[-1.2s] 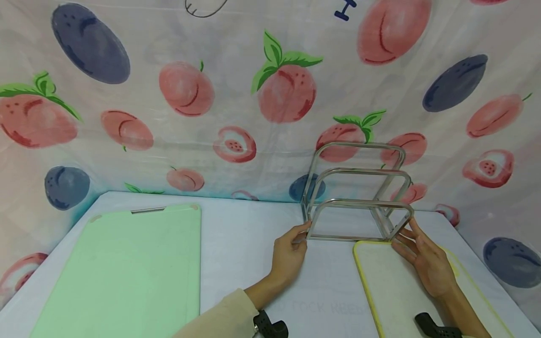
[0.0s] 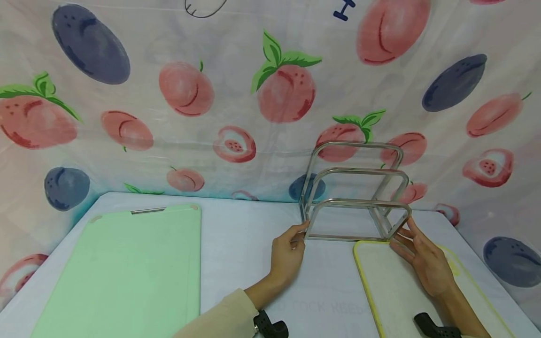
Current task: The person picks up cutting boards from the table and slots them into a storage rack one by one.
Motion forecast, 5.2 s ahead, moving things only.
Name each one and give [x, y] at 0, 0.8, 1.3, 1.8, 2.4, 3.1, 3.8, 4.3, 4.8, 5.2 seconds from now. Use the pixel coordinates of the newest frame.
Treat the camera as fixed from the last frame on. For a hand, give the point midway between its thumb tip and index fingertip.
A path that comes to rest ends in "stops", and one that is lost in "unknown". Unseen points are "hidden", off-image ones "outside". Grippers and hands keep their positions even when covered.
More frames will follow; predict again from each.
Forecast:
right hand: [412, 227] [411, 227] [410, 227] [409, 227] [407, 227] [405, 227] [403, 227] stops

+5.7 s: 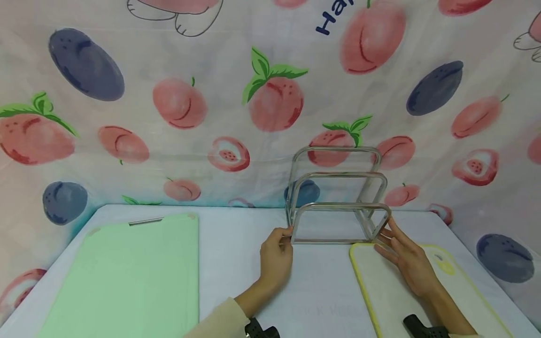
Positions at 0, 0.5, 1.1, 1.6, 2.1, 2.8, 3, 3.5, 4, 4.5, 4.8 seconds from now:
metal wire cutting board rack: [337, 197] [337, 197] [335, 197] [331, 197] [328, 197] [327, 196] stops
left hand: [293, 237] [292, 241] [287, 240] [284, 238] [281, 237] [279, 237] [279, 236] [277, 236] stops
right hand: [393, 230] [391, 228] [385, 230] [383, 231] stops

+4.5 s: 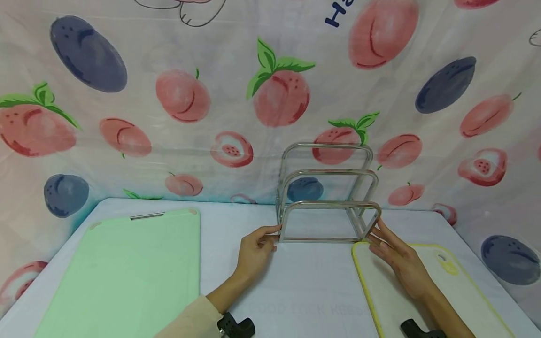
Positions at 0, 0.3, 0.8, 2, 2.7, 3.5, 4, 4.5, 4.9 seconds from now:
metal wire cutting board rack: [328, 193] [327, 194] [327, 194] [325, 193] [322, 193] [321, 194] [319, 194] stops
left hand: [278, 232] [277, 232] [276, 232] [274, 232] [272, 231] [271, 231] [268, 231] stops

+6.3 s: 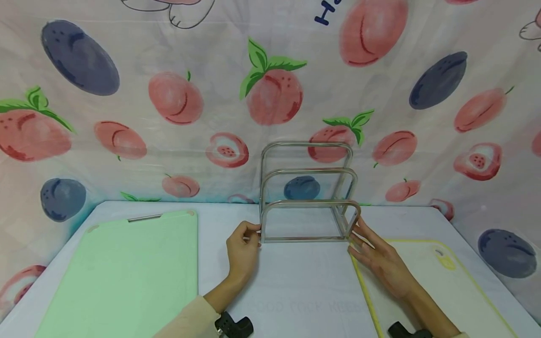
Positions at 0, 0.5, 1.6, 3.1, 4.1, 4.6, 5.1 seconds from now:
metal wire cutting board rack: [309, 193] [306, 193] [305, 194] [301, 194] [298, 194] stops
left hand: [259, 231] [256, 231] [257, 233] [254, 234] [248, 232] stops
right hand: [361, 233] [358, 233] [357, 233] [354, 236] stops

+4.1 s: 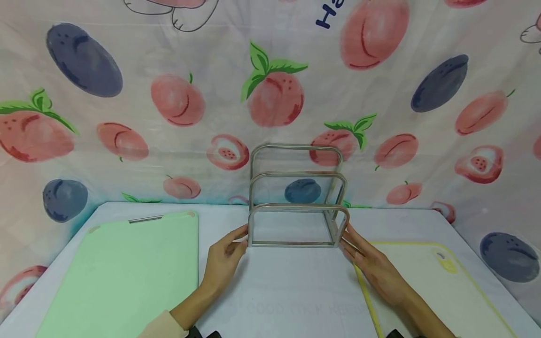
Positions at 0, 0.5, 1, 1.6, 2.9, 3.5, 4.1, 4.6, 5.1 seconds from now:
left hand: [249, 233] [247, 235] [246, 234] [243, 233] [240, 232] stops

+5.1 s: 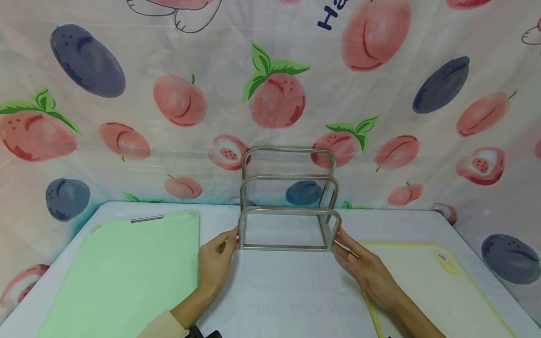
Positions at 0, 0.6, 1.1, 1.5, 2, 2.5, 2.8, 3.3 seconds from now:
left hand: [239, 230] [238, 231] [237, 231] [236, 231] [236, 233] [236, 231] [232, 239] [156, 256]

